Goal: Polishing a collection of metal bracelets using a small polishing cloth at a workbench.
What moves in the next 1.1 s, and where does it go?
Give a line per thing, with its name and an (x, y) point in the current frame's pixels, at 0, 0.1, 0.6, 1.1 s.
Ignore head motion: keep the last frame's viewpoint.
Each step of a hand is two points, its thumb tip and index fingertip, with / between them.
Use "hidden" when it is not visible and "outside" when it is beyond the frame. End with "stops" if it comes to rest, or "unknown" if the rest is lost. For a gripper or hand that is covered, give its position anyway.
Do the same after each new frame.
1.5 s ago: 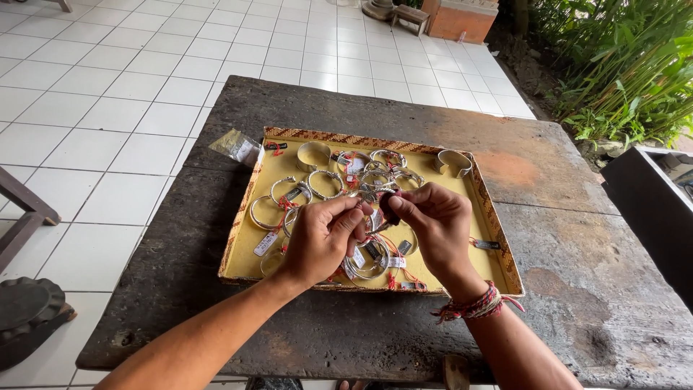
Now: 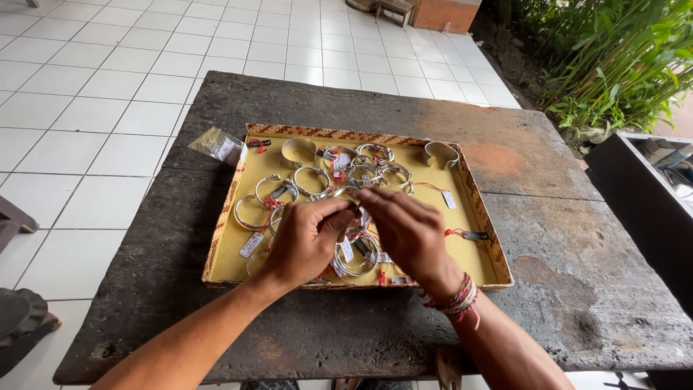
thin silver bangle bracelet: (348, 196) (350, 195) (470, 126) (461, 147)
small dark polishing cloth: hidden hidden (485, 136) (468, 162)
left hand: (354, 206)/(361, 229) (353, 202)/(364, 215) (355, 208)/(361, 196) (358, 217)/(365, 213)
right hand: (366, 199)/(353, 196) (372, 189)/(365, 187) (494, 122)/(497, 116) (473, 142)/(480, 143)

